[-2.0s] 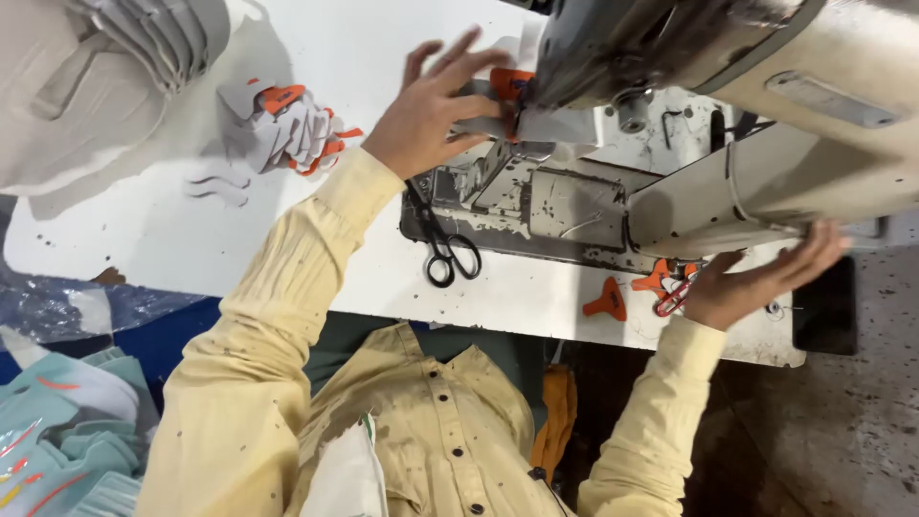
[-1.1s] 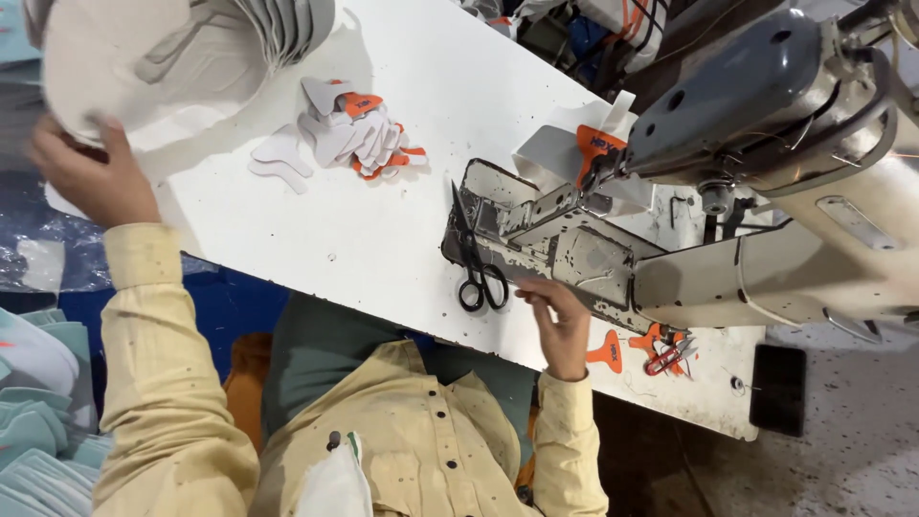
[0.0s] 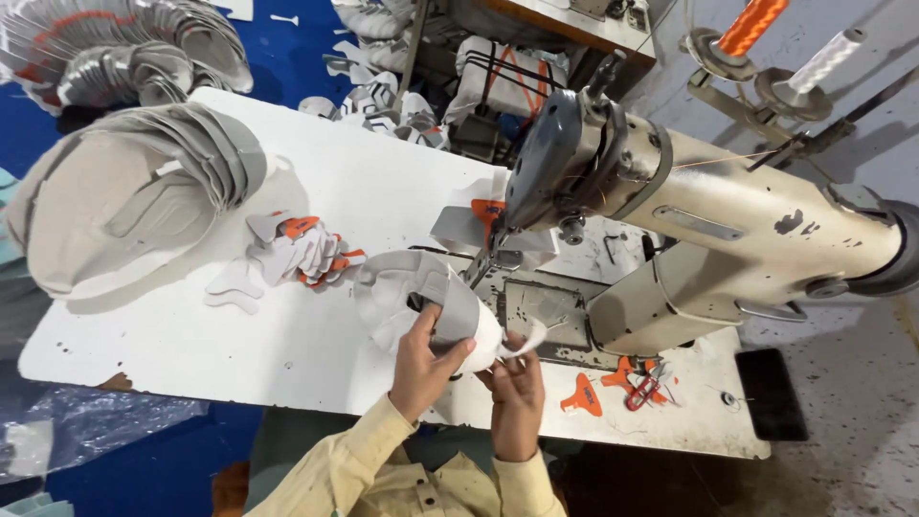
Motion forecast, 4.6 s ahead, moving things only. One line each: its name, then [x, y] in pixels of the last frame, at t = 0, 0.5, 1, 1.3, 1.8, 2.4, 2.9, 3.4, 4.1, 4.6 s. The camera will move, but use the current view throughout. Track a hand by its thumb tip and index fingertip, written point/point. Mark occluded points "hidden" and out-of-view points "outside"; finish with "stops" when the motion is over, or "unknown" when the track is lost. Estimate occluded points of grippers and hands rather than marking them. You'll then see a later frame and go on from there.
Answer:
grey and white shoe upper: [428, 309] [453, 307] [457, 297] [449, 299] [442, 303] [437, 302] [435, 304] [442, 304] [452, 287] [455, 286]
orange logo patch: hidden hidden hidden hidden hidden hidden hidden [295, 301] [461, 330] [462, 327]
left hand: [471, 340]/[458, 314] [471, 332]/[436, 282] [453, 330]/[448, 326] [456, 333]/[442, 336] [450, 335]/[444, 337] [455, 332]/[432, 340] [314, 273]/[295, 257] [276, 301]/[276, 291] [465, 322]/[464, 308] [467, 319]/[466, 301]
right hand: [496, 364]/[506, 333] [490, 342]/[486, 326] [497, 330]/[489, 318] [498, 334]/[484, 324] [493, 338]/[481, 323] [508, 333]/[479, 321] [478, 337]/[480, 326] [484, 335]/[483, 325] stops

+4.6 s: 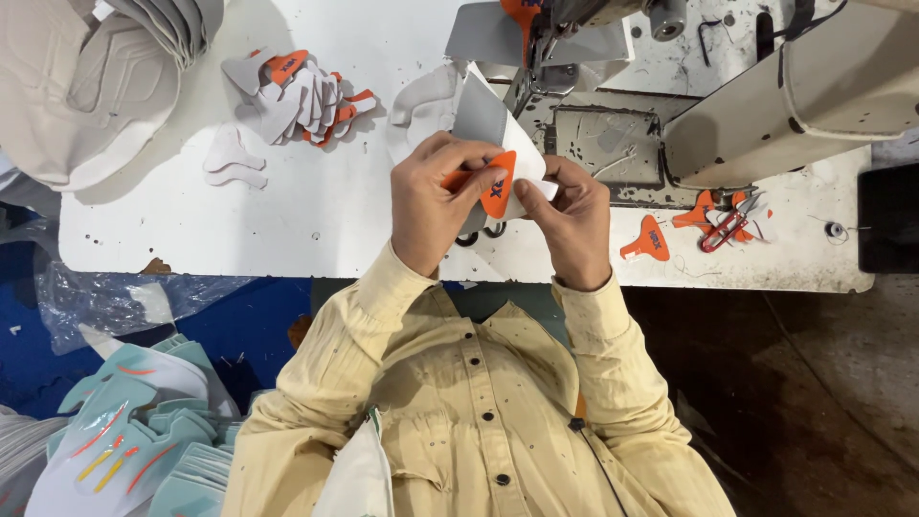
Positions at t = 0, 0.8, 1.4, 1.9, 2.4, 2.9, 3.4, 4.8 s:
grey and white shoe upper: [477, 126] [456, 145] [459, 173] [541, 218] [547, 154] [528, 99] [536, 84] [526, 68]
orange logo patch: [491, 182] [482, 187] [460, 205] [522, 242] [529, 165] [519, 104] [518, 87] [506, 40]
left hand: [497, 171]/[494, 147] [491, 194]/[476, 171] [461, 205]/[444, 169] [523, 262]/[516, 205] [522, 192]/[512, 129] [512, 129]/[504, 46] [509, 107]/[491, 34] [504, 34]/outside
right hand: [518, 184]/[517, 168] [504, 195]/[517, 184] [532, 209]/[540, 168] [574, 260]/[525, 225] [571, 220]/[539, 155] [572, 143]/[529, 82] [575, 139]/[549, 107] [522, 130]/[526, 73]

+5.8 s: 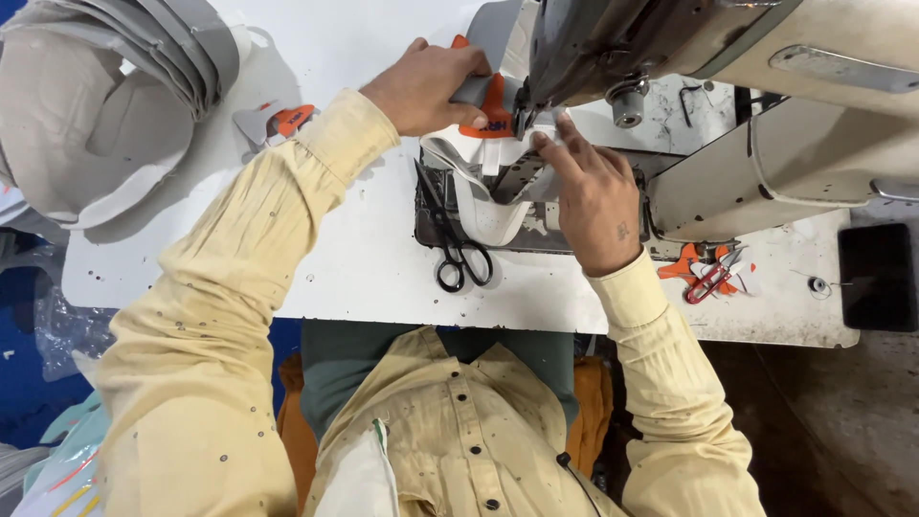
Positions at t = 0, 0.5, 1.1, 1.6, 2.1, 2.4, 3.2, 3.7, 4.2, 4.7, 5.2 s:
grey and white shoe upper with orange patch: [488, 32] [488, 32] [488, 32] [488, 32] [433, 134] [434, 125] [405, 41] hidden hidden hidden hidden
grey and white shoe upper: [485, 141] [505, 164] [505, 163] [500, 163] [508, 170] [508, 170] [508, 170] [493, 170] [497, 156] [503, 148] [497, 152]
orange logo patch: [491, 115] [496, 157] [494, 140] [487, 144] [496, 148] [496, 148] [496, 148] [487, 150] [496, 134] [495, 117] [484, 110]
black scissors: [452, 241] [452, 241] [452, 241] [448, 293] [446, 320] [442, 260] [454, 259] [469, 271] stops
left hand: [482, 128]/[480, 79] [497, 177]/[476, 138] [505, 151]/[475, 135] [493, 168]/[465, 148] [401, 161]/[389, 144] [411, 163]/[393, 143] [361, 121]/[325, 75] [503, 159]/[498, 149] [501, 141]/[493, 126] [503, 132]/[496, 105] [503, 128]/[488, 113]
right hand: [574, 175]/[541, 137] [573, 123]/[571, 124] [533, 96]/[529, 74] [450, 286]/[446, 262] [465, 312]/[465, 292] [462, 270]/[475, 243] [460, 285]/[470, 258] [523, 231]/[518, 198] [528, 223]/[521, 190] [532, 207]/[520, 169] [549, 197]/[529, 156]

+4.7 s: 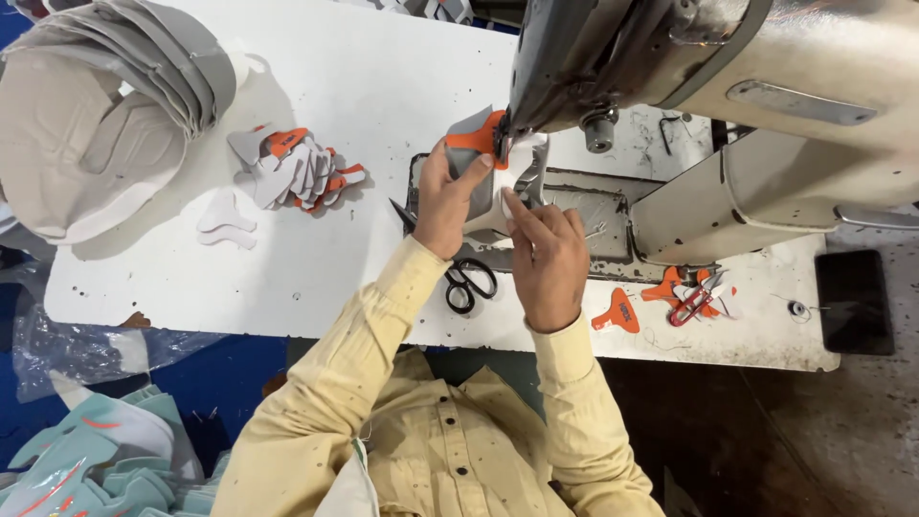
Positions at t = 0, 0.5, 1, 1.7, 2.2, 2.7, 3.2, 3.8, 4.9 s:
grey and white shoe upper: [491, 169] [484, 173] [483, 175] [483, 182] [488, 183] [502, 191] [500, 176] [515, 153] [487, 156]
orange logo patch: [482, 139] [471, 133] [470, 135] [475, 182] [485, 182] [495, 186] [496, 176] [492, 137] [482, 137]
black scissors: [458, 273] [458, 273] [458, 273] [458, 273] [458, 273] [458, 273] [458, 273] [458, 273] [441, 281]
left hand: [491, 155]/[485, 131] [491, 151]/[477, 137] [485, 152]/[472, 146] [448, 208]/[445, 172] [460, 225]/[476, 181] [493, 245]/[494, 202] [492, 228]/[495, 189] [473, 169]/[472, 154] [95, 251]/[74, 251]
right hand: [518, 225]/[507, 189] [535, 216]/[515, 177] [534, 215]/[515, 176] [524, 208]/[528, 171] [528, 215]/[518, 184] [548, 178]/[533, 172] [548, 163]/[533, 158] [596, 205]/[595, 187] [473, 313]/[456, 299]

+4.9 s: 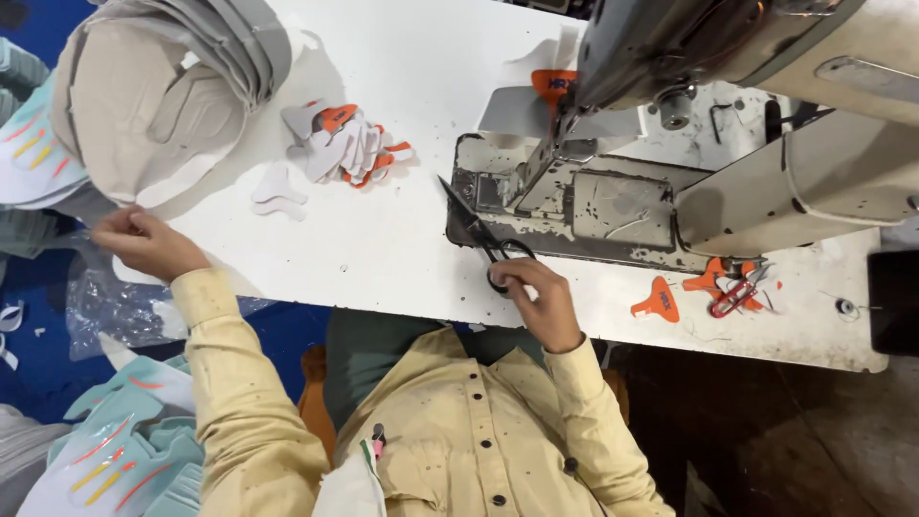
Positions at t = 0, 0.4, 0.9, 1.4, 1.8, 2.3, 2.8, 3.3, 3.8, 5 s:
black scissors: [491, 244] [507, 279] stops
grey and white shoe upper: [151, 115] [167, 123] [143, 184] [502, 247] [495, 210] [502, 203] [494, 203] stops
left hand: [144, 214]/[125, 213] [130, 217]/[120, 213] [97, 278]/[78, 266] [422, 224]/[405, 197] [529, 239]/[512, 200] [529, 240]/[485, 178] [509, 244]/[498, 245] [503, 251]/[496, 249] [502, 253]/[495, 252] [509, 247]/[486, 253]
right hand: [514, 282]/[498, 268] [479, 303]/[459, 292] [453, 324]/[433, 320] [564, 289]/[582, 242] [553, 275]/[566, 259] [565, 236]/[555, 220] [551, 243]/[548, 225] [552, 248]/[537, 229] stops

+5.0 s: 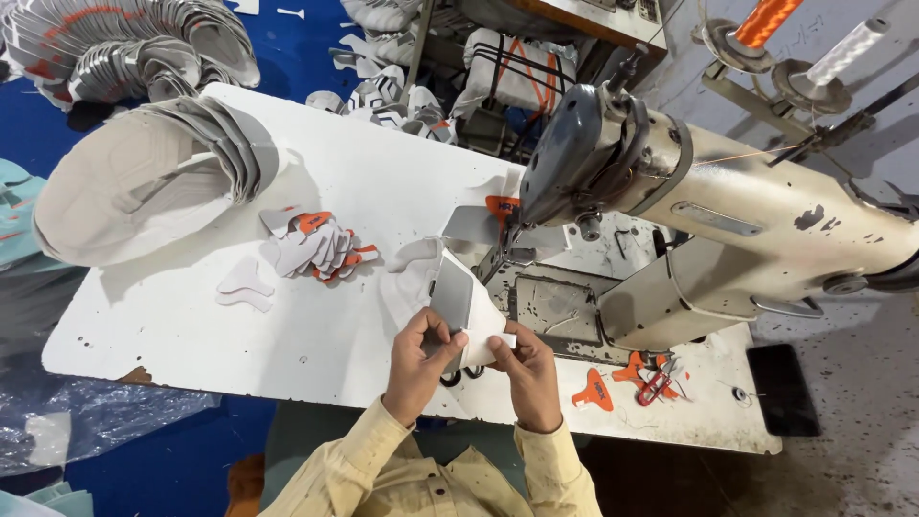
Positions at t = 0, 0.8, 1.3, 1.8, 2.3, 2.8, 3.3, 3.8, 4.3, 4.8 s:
grey and white shoe upper: [451, 304] [456, 301] [450, 298] [453, 302] [453, 301] [452, 289] [451, 287] [447, 285] [438, 292] [465, 344]
orange logo patch: hidden hidden hidden hidden [333, 315] [455, 324] [460, 321] [461, 321] [450, 334] [469, 382]
left hand: [464, 336]/[443, 341] [468, 328]/[441, 337] [436, 328]/[421, 325] [301, 270]/[300, 260] [336, 305]/[329, 285] [453, 324]/[449, 310] [459, 322]/[453, 309] [458, 322]/[451, 308] [448, 332]/[439, 331] [465, 379]/[459, 339]
right hand: [495, 340]/[487, 326] [544, 335]/[501, 324] [489, 331]/[490, 323] [497, 334]/[497, 325] [491, 328]/[488, 318] [489, 327]/[487, 316] [487, 326]/[485, 314] [480, 331]/[484, 318] [464, 340]/[480, 315] [499, 380]/[525, 338]

